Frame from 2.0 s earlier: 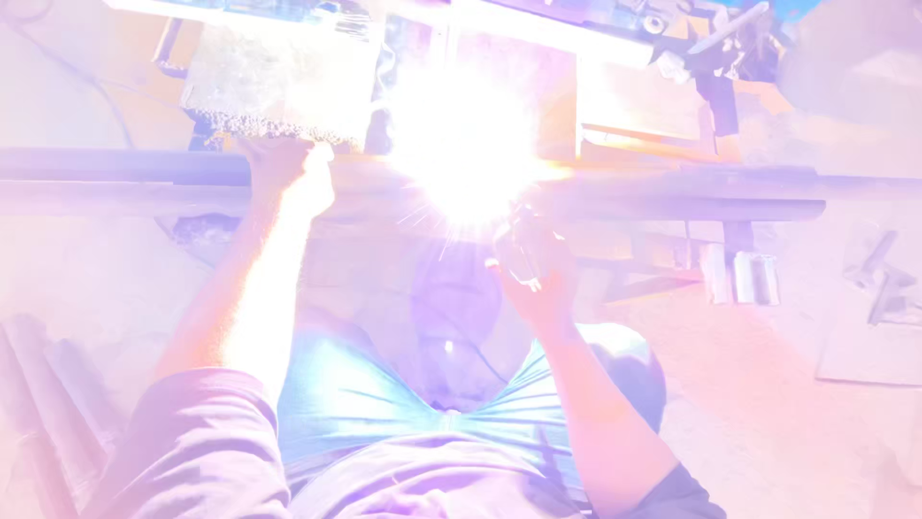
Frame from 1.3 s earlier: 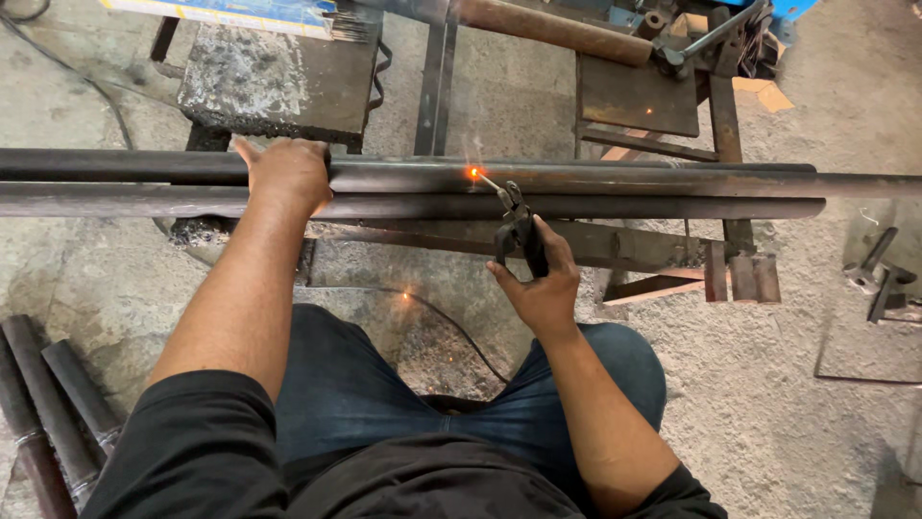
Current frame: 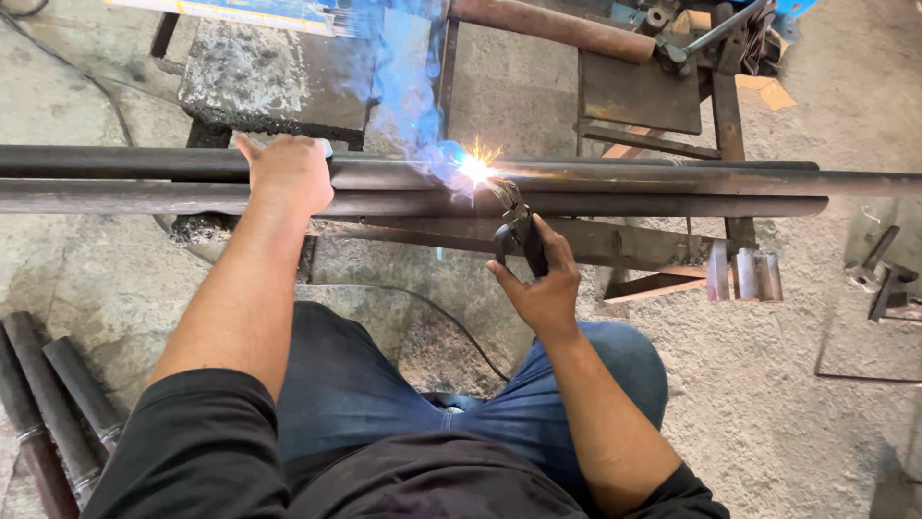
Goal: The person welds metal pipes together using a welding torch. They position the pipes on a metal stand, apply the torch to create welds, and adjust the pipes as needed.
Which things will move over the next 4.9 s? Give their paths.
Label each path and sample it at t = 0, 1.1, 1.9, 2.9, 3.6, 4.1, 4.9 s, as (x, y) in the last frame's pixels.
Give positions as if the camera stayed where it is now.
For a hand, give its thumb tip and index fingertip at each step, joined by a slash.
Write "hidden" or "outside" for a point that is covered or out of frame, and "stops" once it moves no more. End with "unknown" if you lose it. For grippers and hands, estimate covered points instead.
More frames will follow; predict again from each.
left hand: (307, 188)/(323, 156) (304, 189)/(320, 157) (305, 188)/(322, 154) (309, 187)/(322, 159) (310, 182)/(324, 155) (332, 193)/(329, 159) (323, 194)/(325, 153)

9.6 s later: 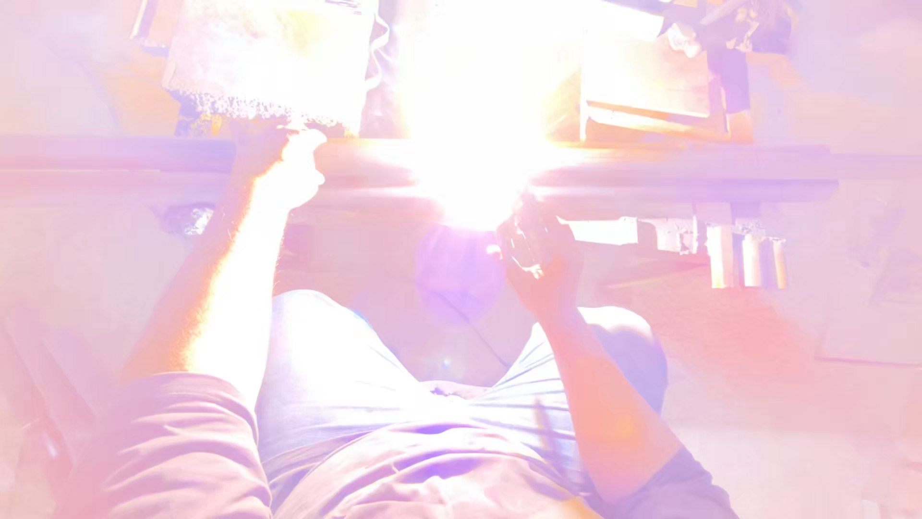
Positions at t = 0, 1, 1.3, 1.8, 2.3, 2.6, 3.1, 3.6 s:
black welding electrode holder: (524, 228) (521, 215) stops

